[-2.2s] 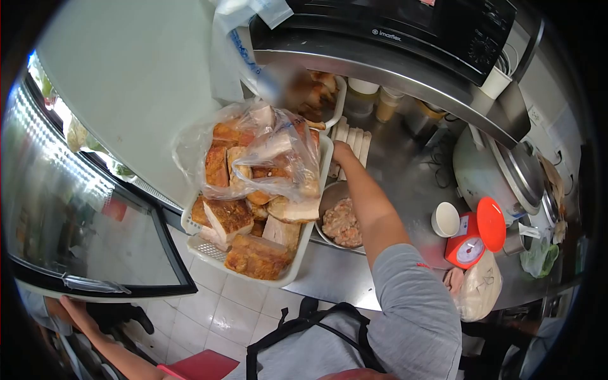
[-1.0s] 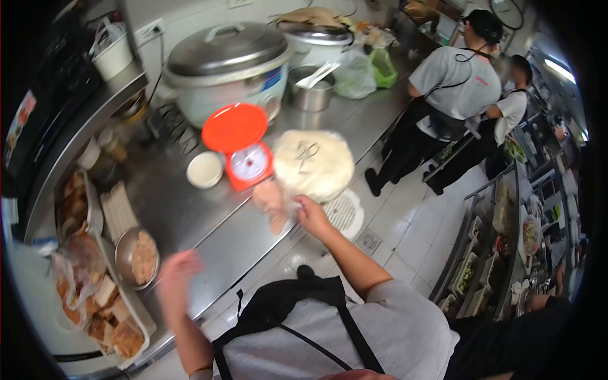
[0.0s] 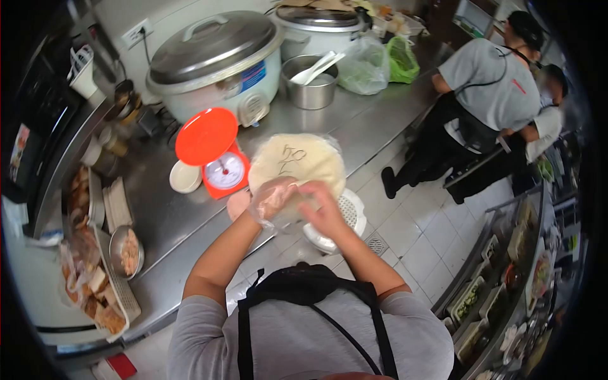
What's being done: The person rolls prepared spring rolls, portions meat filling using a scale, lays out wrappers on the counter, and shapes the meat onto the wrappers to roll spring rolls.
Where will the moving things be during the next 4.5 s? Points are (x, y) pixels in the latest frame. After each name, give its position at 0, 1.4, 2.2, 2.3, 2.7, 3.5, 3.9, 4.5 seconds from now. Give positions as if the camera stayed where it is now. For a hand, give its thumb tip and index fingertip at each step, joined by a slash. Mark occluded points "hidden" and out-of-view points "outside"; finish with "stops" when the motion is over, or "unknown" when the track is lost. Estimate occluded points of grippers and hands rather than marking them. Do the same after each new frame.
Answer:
single round spring roll wrapper: hidden (295, 173) (291, 173) (292, 172) (289, 176) (200, 207) (158, 240) (136, 286)
small green leaf strip: hidden (310, 210) (310, 210) (310, 210) (310, 210) (192, 238) (162, 248) hidden
left hand: (295, 187)/(295, 185) (251, 180)/(246, 177) (328, 169)/(321, 167) (330, 166)/(324, 166) (298, 161)/(302, 163) (169, 185)/(179, 175) (122, 225)/(126, 218) (122, 268)/(130, 262)
right hand: (299, 206)/(300, 191) (338, 190)/(339, 193) (328, 190)/(328, 191) (327, 192)/(327, 194) (341, 180)/(348, 166) (211, 246)/(201, 236) (182, 235)/(179, 234) (164, 264)/(148, 222)

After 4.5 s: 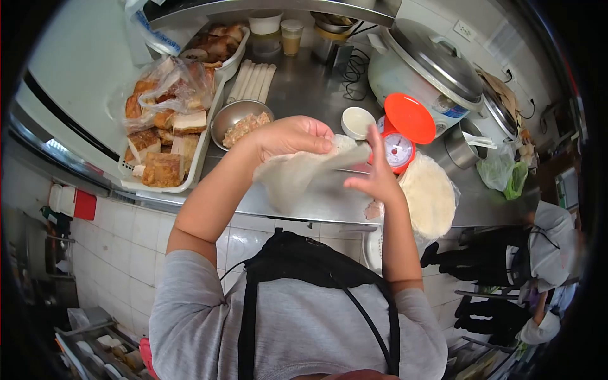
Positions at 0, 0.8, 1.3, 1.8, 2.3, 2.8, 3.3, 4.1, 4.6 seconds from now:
single round spring roll wrapper: (304, 171) (297, 174) (289, 181) (298, 180) stops
portion of minced meat filling: hidden hidden hidden hidden hidden hidden (248, 141) (366, 78) (406, 110)
left hand: (333, 144)/(334, 147) (273, 210)/(273, 207) (226, 146)/(228, 150) (262, 191)/(269, 176) (238, 159)/(237, 157) (233, 146)/(243, 139) (239, 151)/(240, 140) (236, 146)/(246, 144) (234, 147)/(235, 148)
right hand: (345, 177)/(363, 133) (326, 207)/(320, 205) (274, 146)/(278, 138) (291, 194)/(310, 169) (292, 157)/(298, 144) (238, 147)/(241, 139) (250, 152)/(252, 137) (361, 79)/(360, 81) (403, 115)/(410, 107)

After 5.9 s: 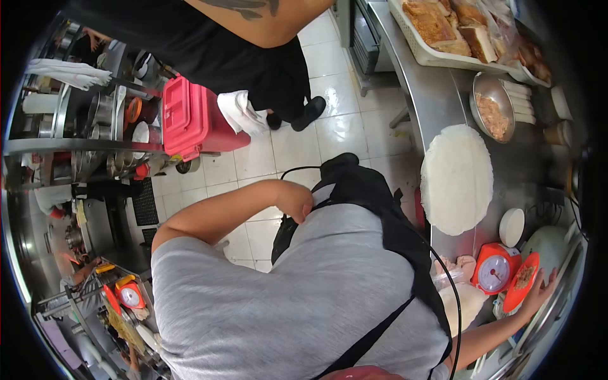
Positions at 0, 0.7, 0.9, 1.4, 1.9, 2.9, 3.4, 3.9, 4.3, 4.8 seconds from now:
small pinch of minced meat: hidden hidden hidden hidden hidden hidden (517, 145) (530, 235) (520, 288) hidden
left hand: (303, 228)/(301, 219) (292, 242)/(307, 232) (294, 235)/(304, 225) (430, 106)/(429, 96) (445, 179)/(465, 183) (419, 87)/(421, 89) (298, 110)/(294, 111) (333, 118)/(329, 117) (331, 148)/(329, 144) (329, 155)/(328, 150)
right hand: (545, 271)/(555, 267) (537, 239)/(551, 230) (527, 240)/(540, 230) (521, 199)/(531, 193) (495, 209)/(502, 210) (492, 129)/(494, 131) (520, 141)/(522, 139) (530, 236)/(538, 229) (524, 292)/(523, 292) (533, 300)/(533, 297)

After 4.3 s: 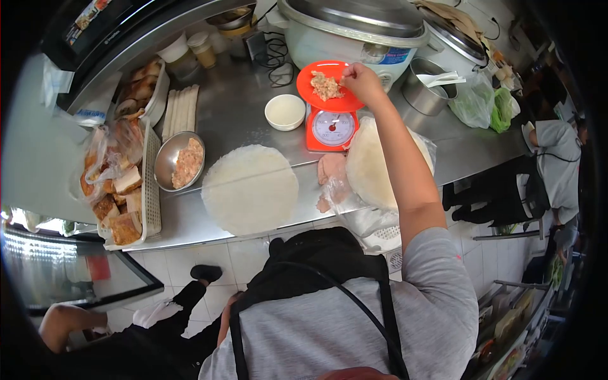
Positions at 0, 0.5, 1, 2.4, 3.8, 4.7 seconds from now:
left hand: (244, 292)/(242, 292) (250, 295)/(247, 293) (243, 294)/(240, 294) (220, 308)/(222, 303) (227, 289)/(222, 285) (219, 277)/(214, 273)
right hand: (342, 77)/(343, 76) (343, 65)/(341, 64) (199, 162)/(200, 159) (291, 63)/(283, 60) (313, 75)/(321, 72) (313, 83)/(321, 84)

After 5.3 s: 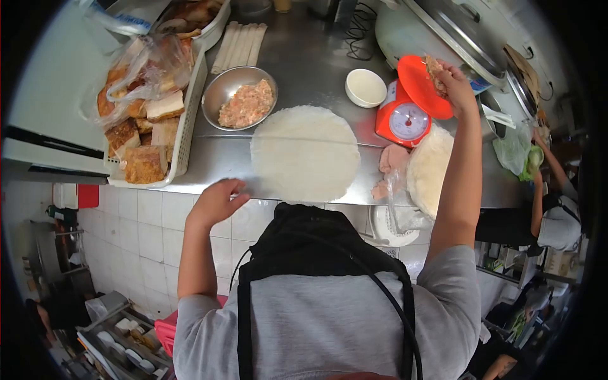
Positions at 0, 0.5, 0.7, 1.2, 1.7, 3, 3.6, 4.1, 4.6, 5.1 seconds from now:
portion of minced meat filling: (436, 73) (306, 146) (306, 152) (310, 156) (309, 152) (323, 154) (325, 157) (325, 156) (326, 157) (286, 153)
left hand: (247, 197)/(243, 186) (295, 166)/(293, 139) (302, 160)/(303, 133) (298, 163)/(305, 141) (300, 154)/(304, 139) (313, 155)/(317, 144) (314, 160)/(319, 144) (315, 158)/(319, 146) (319, 160)/(324, 148) (333, 161)/(336, 148)
right hand: (435, 67)/(432, 62) (309, 148)/(311, 130) (306, 158)/(306, 141) (310, 162)/(311, 146) (307, 153)/(311, 138) (321, 156)/(326, 146) (324, 164)/(327, 149) (320, 162)/(323, 149) (327, 162)/(328, 151) (336, 165)/(339, 157)

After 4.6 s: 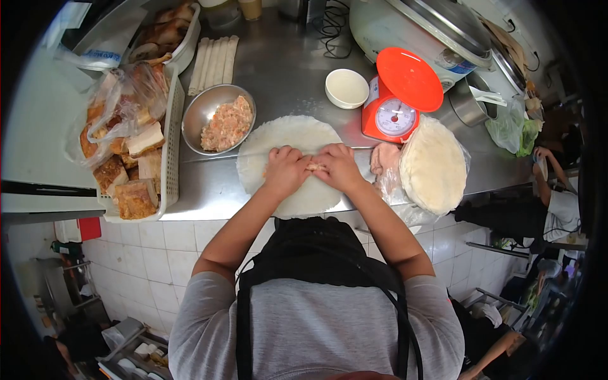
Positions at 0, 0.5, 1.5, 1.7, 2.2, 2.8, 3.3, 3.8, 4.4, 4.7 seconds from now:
portion of minced meat filling: (314, 166) (274, 168) (281, 167) (283, 167) (282, 166) (290, 167) (284, 165) (277, 168) (271, 167) (265, 167)
left hand: (307, 171)/(310, 158) (321, 170)/(323, 157) (333, 171)/(334, 160) (333, 173)/(334, 161) (332, 172)/(334, 162) (290, 174)/(291, 159) (281, 174)/(281, 158) (272, 174)/(273, 157) (268, 176)/(269, 158) (261, 178)/(264, 160)
right hand: (316, 172)/(315, 161) (325, 174)/(327, 165) (334, 174)/(336, 164) (338, 172)/(338, 162) (337, 174)/(337, 160) (297, 171)/(295, 160) (290, 174)/(289, 165) (282, 174)/(280, 161) (275, 176)/(271, 160) (277, 177)/(274, 165)

